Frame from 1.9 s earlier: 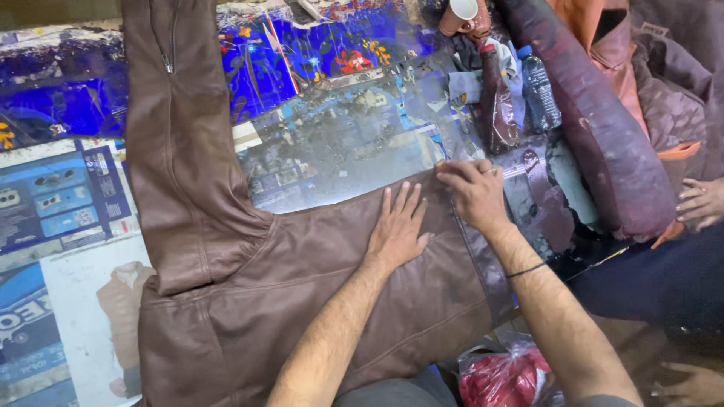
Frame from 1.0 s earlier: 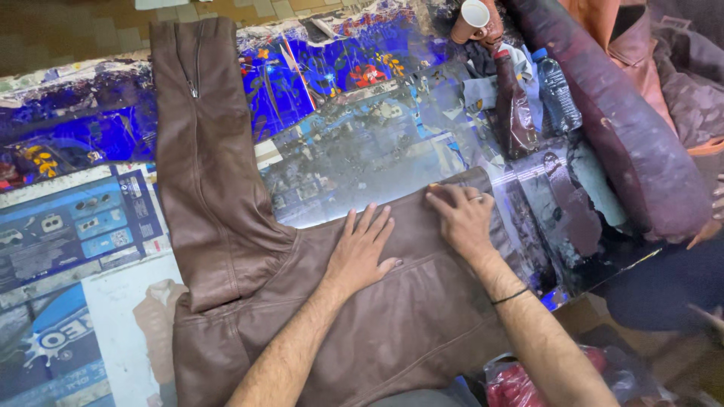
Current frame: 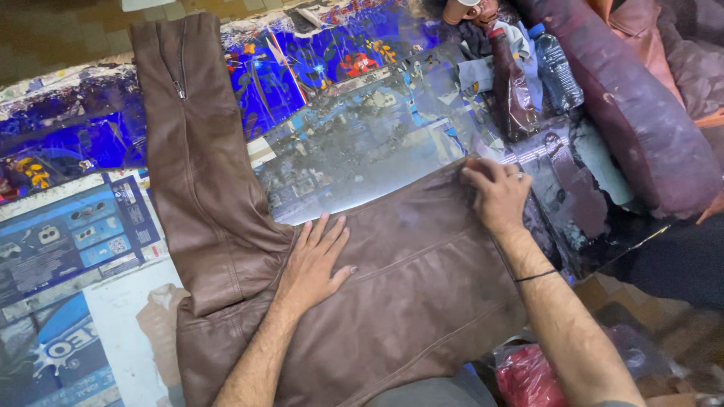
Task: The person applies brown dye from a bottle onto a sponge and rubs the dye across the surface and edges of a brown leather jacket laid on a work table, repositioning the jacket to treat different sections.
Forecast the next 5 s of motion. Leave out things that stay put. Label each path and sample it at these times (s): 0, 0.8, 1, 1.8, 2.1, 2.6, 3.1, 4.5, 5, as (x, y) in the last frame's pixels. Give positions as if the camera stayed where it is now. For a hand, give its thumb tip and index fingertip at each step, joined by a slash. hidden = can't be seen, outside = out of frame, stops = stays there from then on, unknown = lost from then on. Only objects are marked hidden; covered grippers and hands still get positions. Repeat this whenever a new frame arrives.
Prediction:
small dye-stained sponge: (468, 168) (395, 198) (441, 180) (456, 182) (604, 196) (597, 180) (619, 184) (453, 234) (493, 216)
left hand: (353, 270)/(347, 229) (387, 258)/(364, 209) (387, 258)/(363, 209) (394, 261)/(377, 214) (403, 260)/(390, 215) (409, 256)/(397, 213) (421, 255)/(404, 210) (427, 262)/(408, 204) (429, 264)/(408, 205)
right hand: (474, 194)/(455, 179) (409, 207)/(405, 193) (428, 199)/(427, 185) (479, 191)/(466, 179) (588, 201)/(601, 185) (589, 183)/(595, 176) (600, 197)/(610, 181) (483, 234)/(468, 239) (502, 215)/(487, 221)

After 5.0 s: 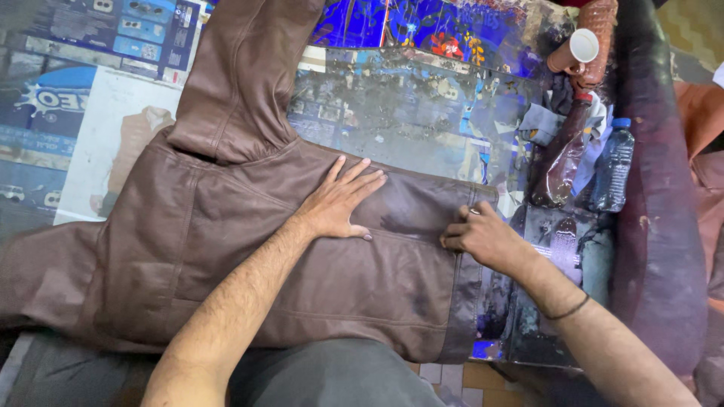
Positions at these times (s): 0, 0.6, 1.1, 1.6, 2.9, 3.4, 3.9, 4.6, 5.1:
small dye-stained sponge: (450, 239) (450, 239) (455, 247) (472, 210) (419, 221) (470, 198) (446, 188) (441, 230) (419, 204)
right hand: (458, 242)/(443, 240) (470, 256)/(449, 249) (465, 254)/(455, 255) (474, 236)/(459, 222) (448, 234)/(426, 216) (458, 232)/(443, 214) (447, 211)/(430, 198) (464, 245)/(446, 229) (413, 230)/(403, 214)

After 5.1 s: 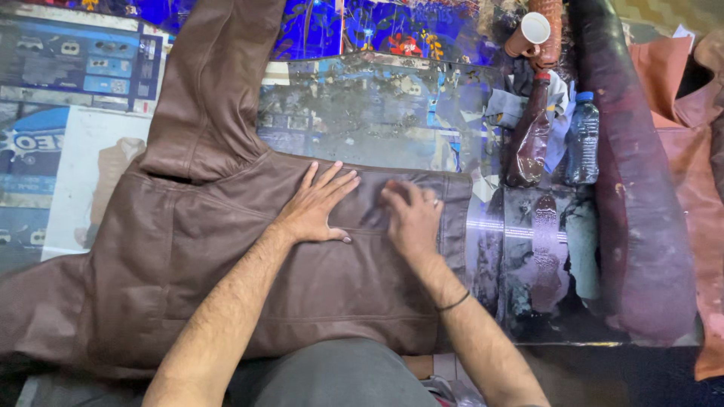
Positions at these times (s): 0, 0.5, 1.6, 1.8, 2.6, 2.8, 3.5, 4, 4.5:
small dye-stained sponge: (391, 193) (434, 211) (559, 268) (561, 262) (368, 281) (344, 230) (303, 167) (274, 164) (346, 169)
left hand: (346, 242)/(357, 178) (348, 242)/(358, 179) (355, 235)/(360, 183) (353, 235)/(360, 185) (290, 210)/(307, 166) (251, 211)/(273, 159) (222, 202)/(235, 132) (221, 200)/(240, 129) (215, 163)/(225, 119)
right hand: (389, 219)/(377, 204) (447, 225)/(432, 213) (551, 269)/(562, 259) (557, 266)/(569, 258) (385, 290)/(392, 272) (328, 237)/(346, 222) (297, 176)/(303, 161) (288, 178)/(290, 157) (338, 184)/(338, 165)

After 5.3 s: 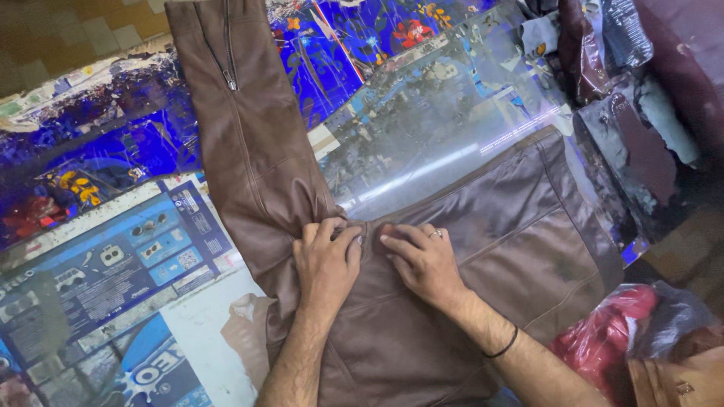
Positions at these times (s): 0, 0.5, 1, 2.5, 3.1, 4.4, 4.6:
small dye-stained sponge: (387, 237) (418, 218) (395, 208) (352, 272) (364, 278) (323, 305) (345, 295)
left hand: (357, 243)/(358, 230) (353, 252)/(354, 232) (348, 255)/(351, 229) (326, 248)/(346, 226) (312, 268)/(332, 240) (302, 255)/(324, 231) (301, 255)/(325, 231)
right hand: (412, 237)/(404, 220) (414, 242)/(405, 225) (395, 236)/(383, 218) (370, 279)/(360, 258) (369, 289)/(364, 267) (326, 316)/(319, 296) (343, 311)/(337, 289)

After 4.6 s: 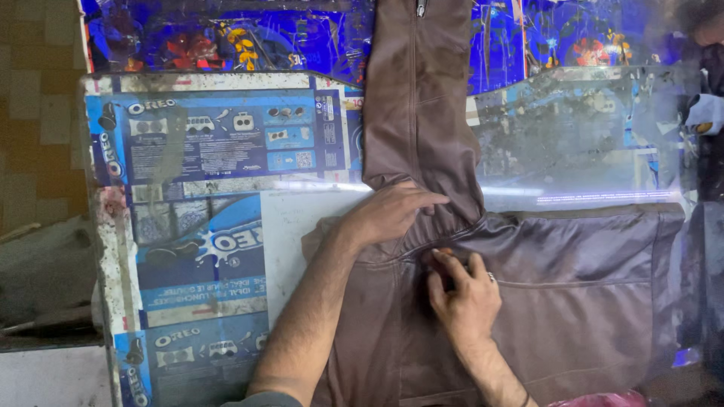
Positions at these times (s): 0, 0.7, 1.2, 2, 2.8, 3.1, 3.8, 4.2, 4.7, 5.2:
small dye-stained sponge: (440, 260) (432, 260) (487, 260) (489, 279) (525, 280) (571, 287) (533, 283) (584, 286) (581, 286) (612, 283)
left hand: (411, 208)/(444, 197) (413, 208)/(444, 197) (458, 205)/(467, 182) (453, 205)/(462, 184) (458, 213)/(466, 188) (460, 212)/(469, 186) (457, 213)/(465, 187) (456, 215)/(464, 187) (458, 216)/(467, 188) (456, 221)/(466, 190)
right hand: (431, 273)/(436, 251) (428, 271)/(436, 253) (501, 285)/(483, 263) (501, 297)/(482, 288) (554, 310)/(533, 299) (578, 313)/(558, 302) (557, 314)/(539, 305) (597, 312)/(577, 300) (594, 314)/(576, 303) (623, 312)/(608, 302)

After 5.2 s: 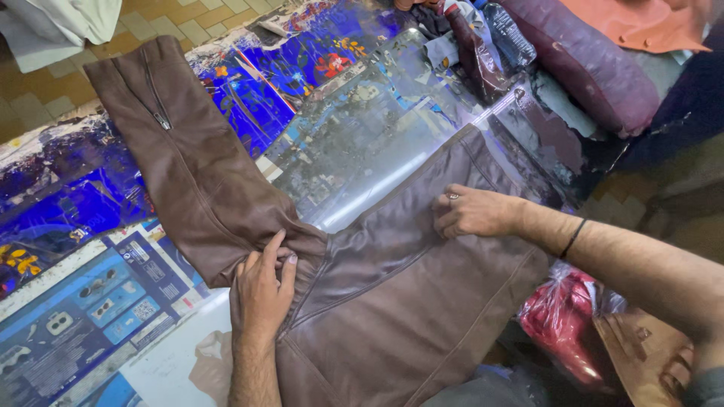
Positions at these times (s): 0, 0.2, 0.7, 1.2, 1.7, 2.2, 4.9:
small dye-stained sponge: (441, 217) (456, 208) (446, 220) (486, 198) (478, 198) (474, 196) (591, 124)
left hand: (294, 260)/(284, 233) (295, 261)/(284, 233) (296, 262)/(286, 236) (336, 303)/(307, 283) (352, 335)/(329, 324) (354, 321)/(331, 311) (330, 343)/(299, 366)
right hand: (459, 233)/(449, 232) (469, 227)/(463, 225) (466, 238)/(459, 236) (506, 209)/(491, 210) (494, 204)/(485, 207) (494, 195)/(480, 203) (595, 88)/(593, 84)

